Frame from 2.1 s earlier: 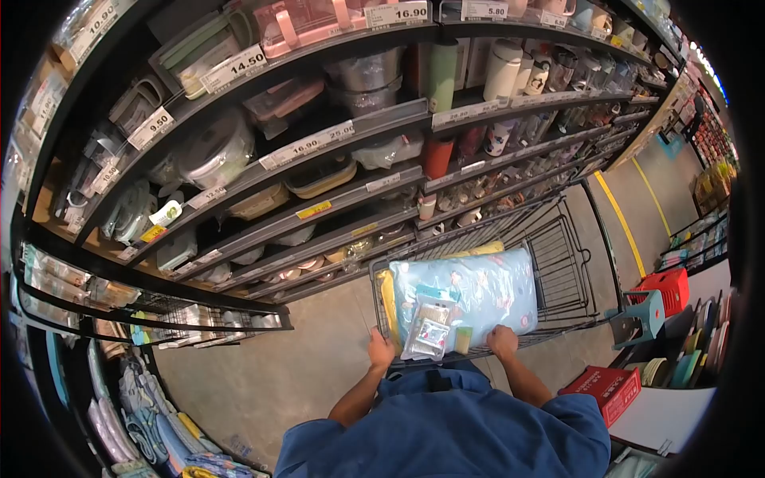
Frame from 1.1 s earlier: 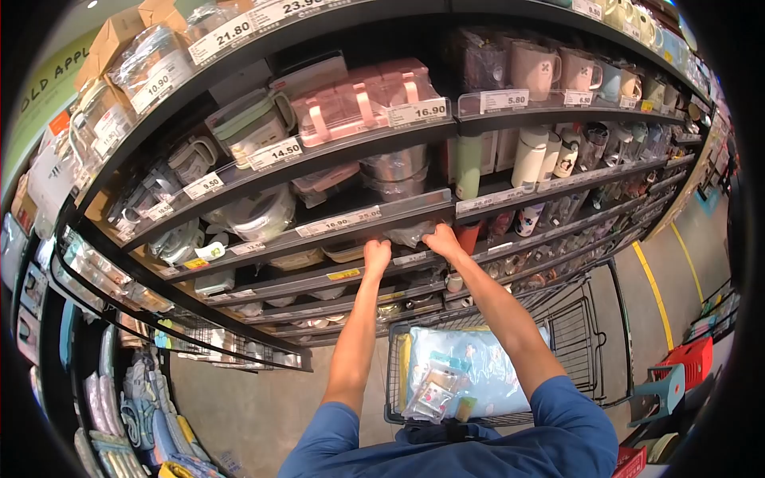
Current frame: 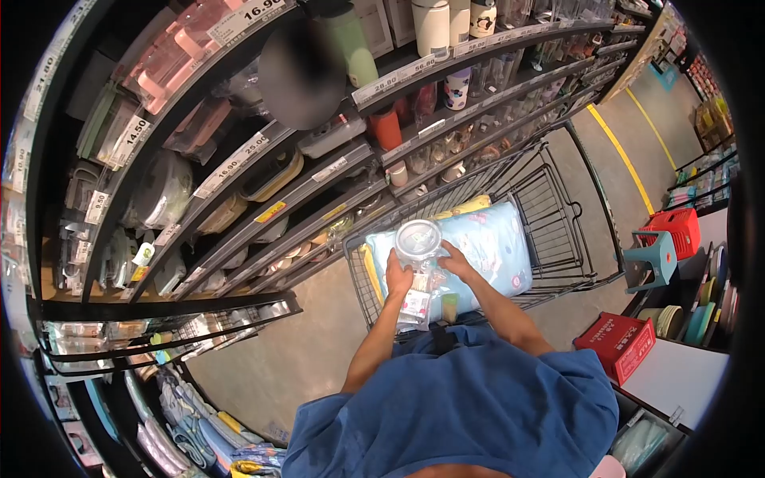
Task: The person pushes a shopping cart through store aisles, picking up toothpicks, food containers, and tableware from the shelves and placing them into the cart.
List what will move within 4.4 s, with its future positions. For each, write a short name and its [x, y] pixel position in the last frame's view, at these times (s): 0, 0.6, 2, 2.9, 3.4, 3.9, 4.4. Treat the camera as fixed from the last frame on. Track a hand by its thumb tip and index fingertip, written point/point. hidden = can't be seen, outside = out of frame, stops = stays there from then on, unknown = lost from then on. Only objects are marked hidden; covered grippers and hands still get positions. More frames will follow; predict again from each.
wire shopping cart: [480, 233] [480, 233] [480, 233] [493, 239] [493, 238] [494, 236] [503, 240]
left hand: [408, 267]/[392, 249] [299, 205]/[283, 186] [448, 290]/[436, 262] [370, 305]/[352, 296] [380, 306]/[364, 298] [381, 310]/[362, 297] [388, 312]/[366, 303]
right hand: [438, 263]/[441, 241] [410, 169]/[394, 139] [479, 289]/[484, 262] [504, 290]/[507, 283] [496, 301]/[500, 299] [527, 287]/[530, 283] [537, 293]/[537, 294]

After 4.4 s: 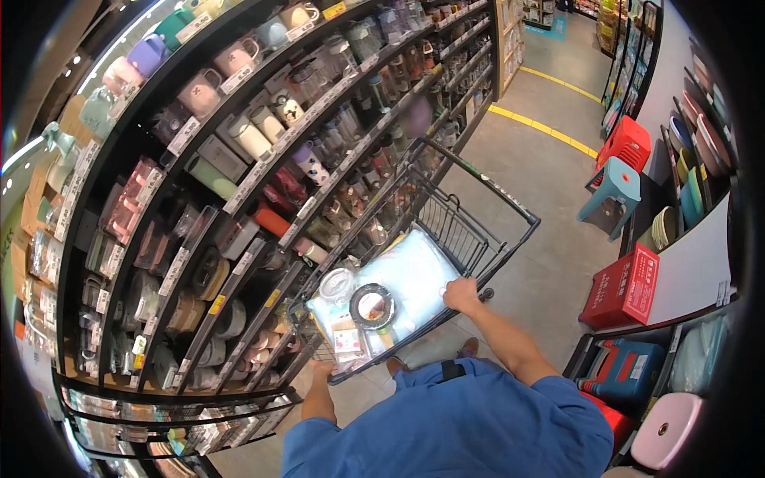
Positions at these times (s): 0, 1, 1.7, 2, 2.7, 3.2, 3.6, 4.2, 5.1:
wire shopping cart: [409, 265] [446, 232] [466, 189] [481, 175] [501, 146] [501, 127] [505, 119] [509, 109] [505, 94]
left hand: [337, 363]/[320, 362] [377, 341]/[357, 341] [400, 296]/[397, 302] [417, 275]/[413, 283] [445, 229]/[441, 240] [460, 196]/[459, 207] [468, 183]/[466, 193] [482, 165]/[481, 176] [490, 146]/[489, 154]
right hand: [448, 293]/[454, 294] [495, 249]/[498, 248] [519, 204]/[522, 204] [531, 181]/[532, 183] [541, 151]/[543, 153] [543, 130]/[545, 130] [544, 119]/[546, 120] [545, 105]/[546, 107] [542, 93]/[543, 93]

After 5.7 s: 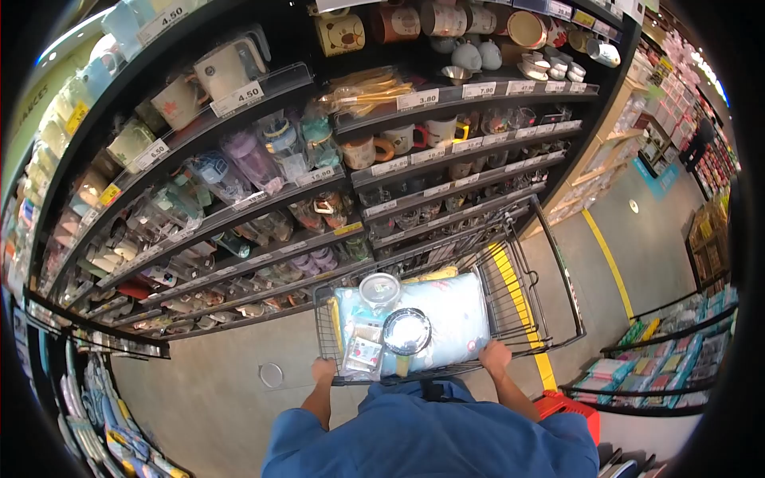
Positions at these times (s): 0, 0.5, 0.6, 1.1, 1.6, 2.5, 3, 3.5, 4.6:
plastic-wrapped wooden utensil: [368, 91] [368, 91] [368, 91] [368, 91] [366, 93] [402, 154] [418, 325] [412, 319] [413, 319]
left hand: [330, 359]/[325, 363] [334, 343]/[313, 341] [332, 331]/[311, 326] [359, 208]/[351, 192] [364, 109]/[344, 97] [396, 212]/[374, 178] [415, 346]/[407, 327] [406, 353]/[399, 337] [429, 366]/[428, 355]
right hand: [485, 350]/[491, 350] [489, 345]/[493, 343] [487, 344]/[491, 342] [476, 255]/[474, 241] [394, 99]/[394, 88] [441, 187]/[437, 153] [443, 342]/[442, 325] [440, 345]/[438, 334] [447, 363]/[449, 358]

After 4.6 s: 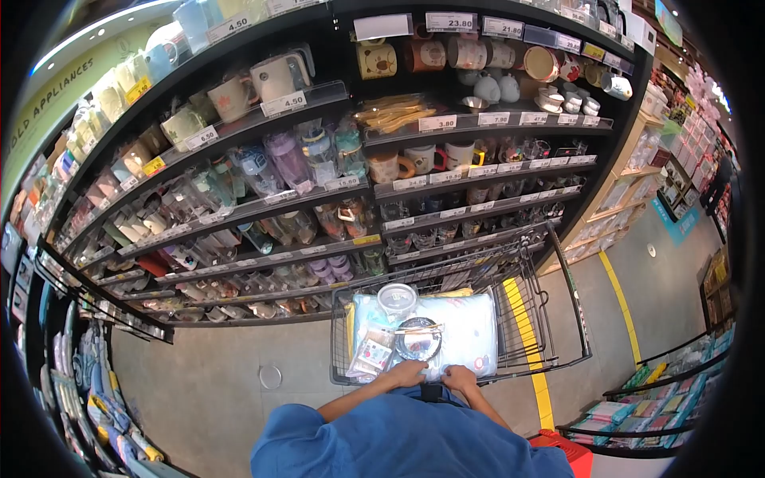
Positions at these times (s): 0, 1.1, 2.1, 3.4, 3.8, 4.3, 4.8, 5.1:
wire shopping cart: [457, 317] [462, 315] [438, 323] [476, 305] stops
left hand: [425, 378]/[427, 367] [429, 373]/[432, 363] [405, 374]/[405, 375] [460, 366]/[457, 364] [469, 339]/[469, 337] [464, 114]/[463, 108] [462, 112]/[458, 113] [467, 113]/[459, 114]
right hand: [443, 378]/[447, 374] [442, 376]/[447, 374] [448, 370]/[451, 369] [453, 368]/[453, 367] [470, 340]/[465, 343] [539, 110]/[535, 106] [483, 104]/[491, 105] [484, 104]/[492, 107]

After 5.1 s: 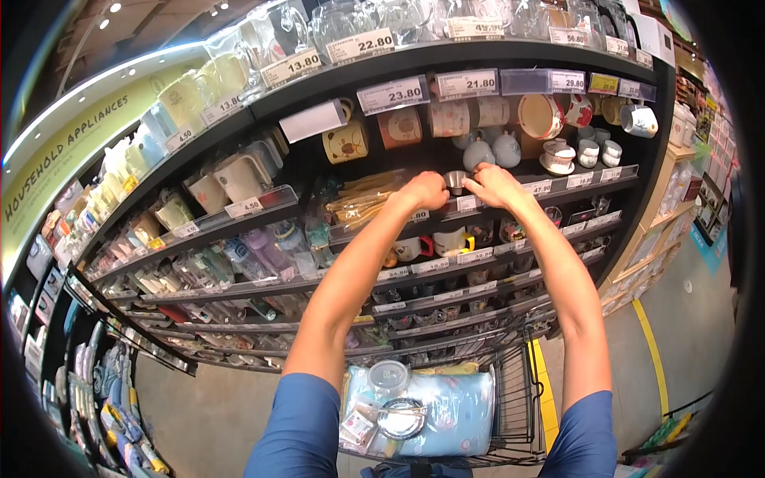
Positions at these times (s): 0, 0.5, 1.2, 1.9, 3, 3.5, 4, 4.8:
wire shopping cart: [445, 400] [445, 400] [445, 400] [445, 400] [455, 394] [453, 397] [444, 401] [428, 410]
small metal tea strainer: [455, 180] [453, 176] [461, 362] [467, 416] [461, 417] stops
left hand: [447, 195]/[440, 195] [438, 190]/[432, 180] [443, 384]/[446, 362] [449, 435]/[452, 420] [389, 454]/[383, 455] [389, 453]/[384, 455] [391, 464]/[386, 457] [388, 466]/[385, 459]
right hand: [466, 183]/[480, 181] [466, 185]/[478, 174] [477, 385]/[482, 364] [474, 432]/[476, 428] [467, 448]/[469, 449] stops

